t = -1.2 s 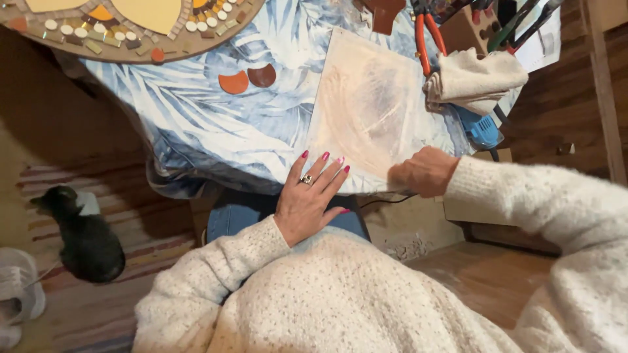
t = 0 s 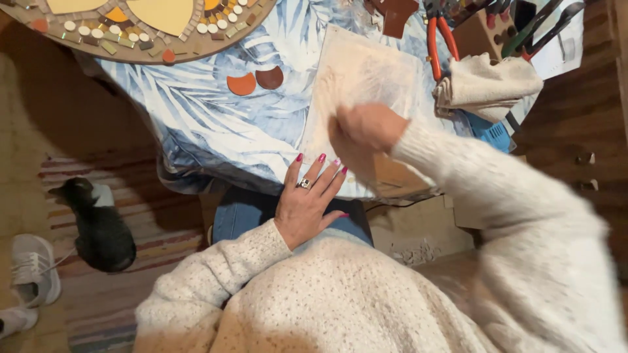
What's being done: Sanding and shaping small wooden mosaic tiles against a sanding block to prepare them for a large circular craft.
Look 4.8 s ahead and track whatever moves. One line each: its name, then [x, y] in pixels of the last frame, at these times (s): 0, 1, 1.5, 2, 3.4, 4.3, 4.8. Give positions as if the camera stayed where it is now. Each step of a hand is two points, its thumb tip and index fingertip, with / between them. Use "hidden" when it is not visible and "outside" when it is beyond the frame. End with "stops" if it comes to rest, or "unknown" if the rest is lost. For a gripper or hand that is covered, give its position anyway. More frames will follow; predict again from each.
brown scallop-shaped mosaic tile: hidden [335, 145] [330, 141] [325, 137] [325, 137] [323, 142] [325, 153]
left hand: [343, 216]/[342, 170] [286, 114]/[351, 112] [283, 131]/[333, 115] [261, 118]/[327, 97] [280, 139]/[324, 99] [293, 158]/[289, 98] [313, 120]/[320, 42]
right hand: [342, 125]/[349, 124] [390, 84]/[402, 53] [329, 99]/[346, 60] [377, 116]/[374, 109] [332, 144]/[341, 137] [340, 149]/[330, 126] [338, 162]/[335, 141]

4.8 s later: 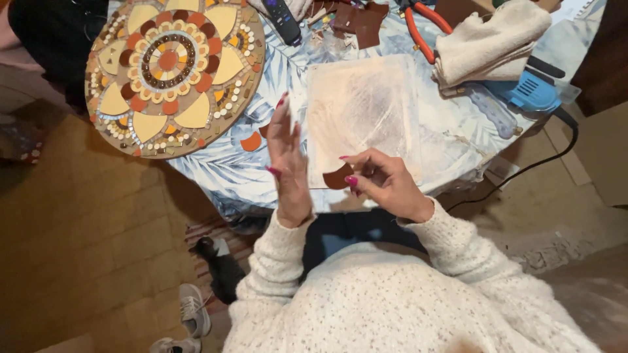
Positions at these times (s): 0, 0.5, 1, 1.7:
left hand: [269, 167]/[280, 103] [306, 175]/[316, 182] [319, 177]/[330, 182] [321, 177]/[327, 184]

